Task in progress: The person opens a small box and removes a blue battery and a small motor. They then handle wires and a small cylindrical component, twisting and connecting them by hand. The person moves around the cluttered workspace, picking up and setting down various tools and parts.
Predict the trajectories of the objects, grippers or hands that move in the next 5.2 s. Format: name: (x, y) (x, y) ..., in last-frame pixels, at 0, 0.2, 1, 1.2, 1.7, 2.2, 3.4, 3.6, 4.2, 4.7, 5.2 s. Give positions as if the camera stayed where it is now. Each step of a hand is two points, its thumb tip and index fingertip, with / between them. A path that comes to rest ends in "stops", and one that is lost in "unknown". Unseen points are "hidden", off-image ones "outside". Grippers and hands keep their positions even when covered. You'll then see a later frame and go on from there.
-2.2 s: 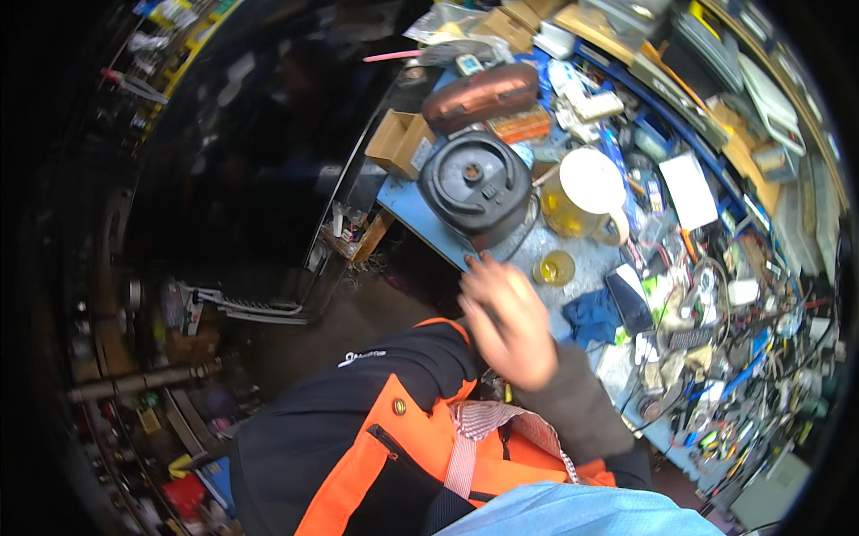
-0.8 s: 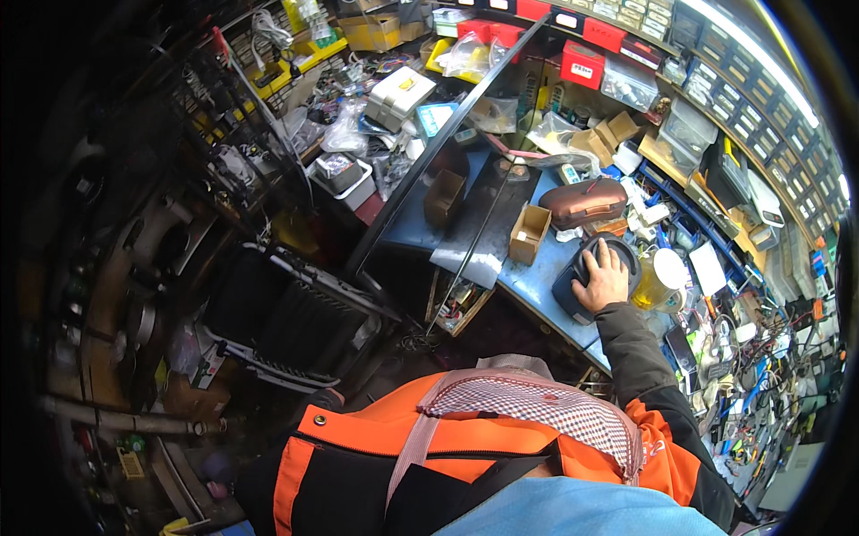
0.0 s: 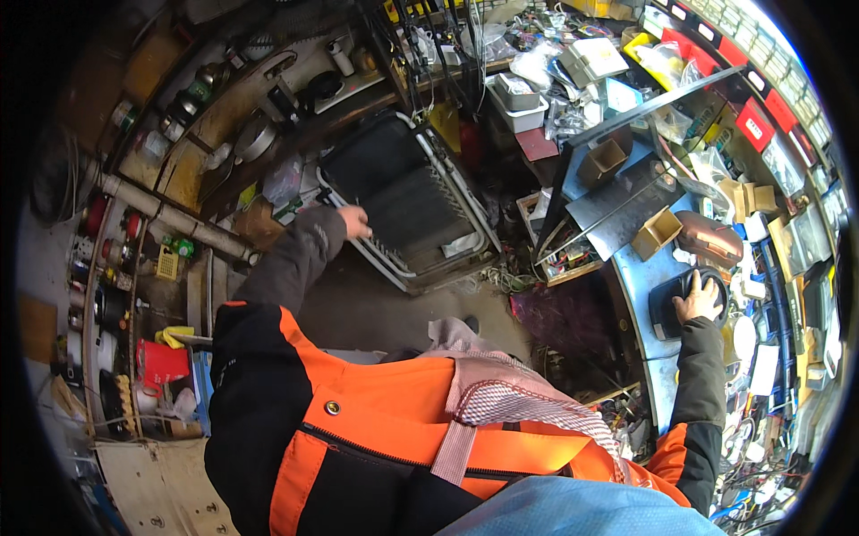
left hand: (372, 231)/(368, 218) (379, 122)/(371, 109) (375, 12)/(354, 17) (372, 7)/(352, 10) (372, 10)/(352, 11) (361, 11)/(342, 20) (358, 14)/(338, 23) (490, 42)/(487, 37) (522, 67)/(516, 56) stops
right hand: (679, 304)/(700, 271) (681, 311)/(703, 277) (693, 336)/(712, 333) (690, 336)/(708, 338) (534, 340)/(540, 350) (533, 174)/(533, 173) (587, 161)/(590, 160) (589, 162)/(592, 160) (587, 164)/(591, 163) (594, 165)/(596, 165) (638, 46)/(636, 37)

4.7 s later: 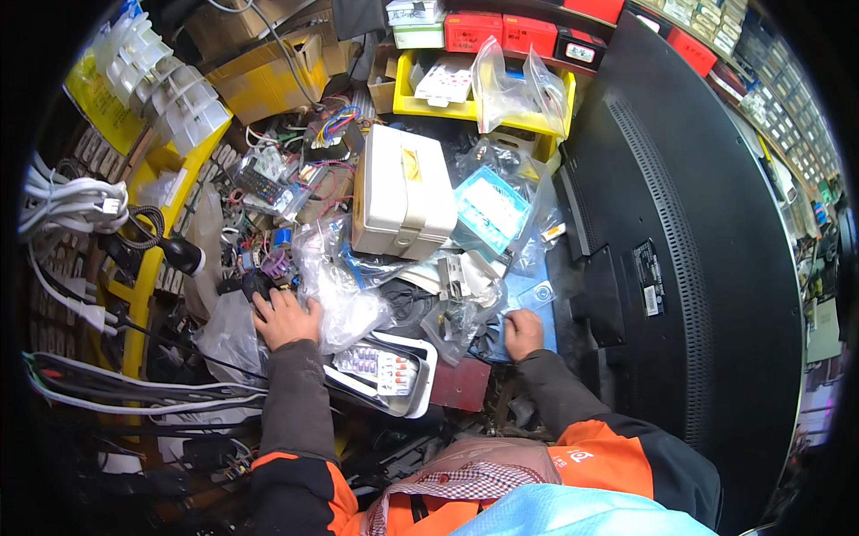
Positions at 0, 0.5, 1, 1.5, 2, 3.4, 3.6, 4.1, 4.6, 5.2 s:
black metal tin box base: hidden hidden hidden hidden (563, 155) (360, 298) stops
red and black patterned tin lid: hidden hidden hidden hidden hidden (350, 274) (402, 266) (522, 249) (521, 270) (521, 270)
small silvery anti-static bag: hidden hidden hidden hidden hidden (325, 313) (325, 313) (325, 313) (351, 305) (382, 286)
left hand: (305, 302)/(281, 293) (307, 305)/(281, 295) (309, 305)/(284, 296) (307, 302)/(284, 298) (303, 295)/(281, 297) (316, 298)/(280, 275) (311, 297)/(278, 275) stops
right hand: (510, 316)/(511, 314) (440, 103)/(429, 89) (475, 0)/outside (489, 2)/outside (495, 177)/(552, 133) (372, 312)/(361, 260) (429, 279)/(398, 246) (500, 285)/(539, 255) (398, 333)/(394, 292) (419, 297)/(415, 287)

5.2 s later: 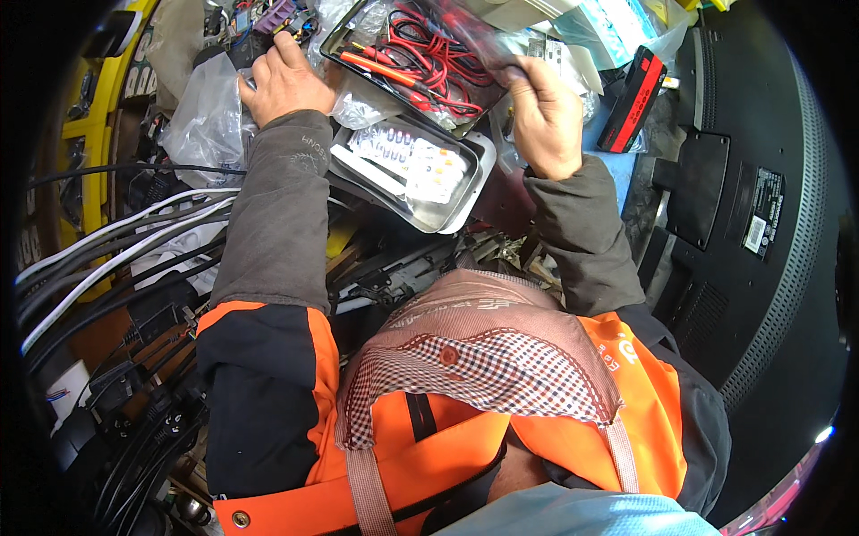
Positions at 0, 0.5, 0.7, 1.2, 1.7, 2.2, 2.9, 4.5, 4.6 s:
black metal tin box base: (415, 63) (415, 63) (415, 63) (415, 63) (415, 63) (415, 63) (415, 63) (387, 66) (385, 64)
red and black patterned tin lid: (632, 100) (632, 100) (632, 100) (632, 100) (632, 100) (633, 106) (425, 53) (396, 46) (393, 42)
small silvery anti-static bag: (476, 32) (572, 54) (571, 59) (643, 111) (643, 172) (653, 168) stops
left hand: (320, 61)/(284, 37) (314, 67)/(278, 37) (312, 66)/(274, 38) (318, 61)/(281, 36) (298, 63)/(273, 35) (292, 64)/(270, 37) (326, 60)/(280, 36) (328, 72)/(285, 41) (327, 71)/(286, 42)
right hand: (504, 75)/(501, 60) (568, 78)/(560, 65) (569, 85)/(562, 75) (620, 151)/(630, 146) (618, 191)/(639, 193) (591, 131)/(640, 120) (436, 130)/(443, 49) (450, 73)/(469, 57) (450, 71)/(469, 58)

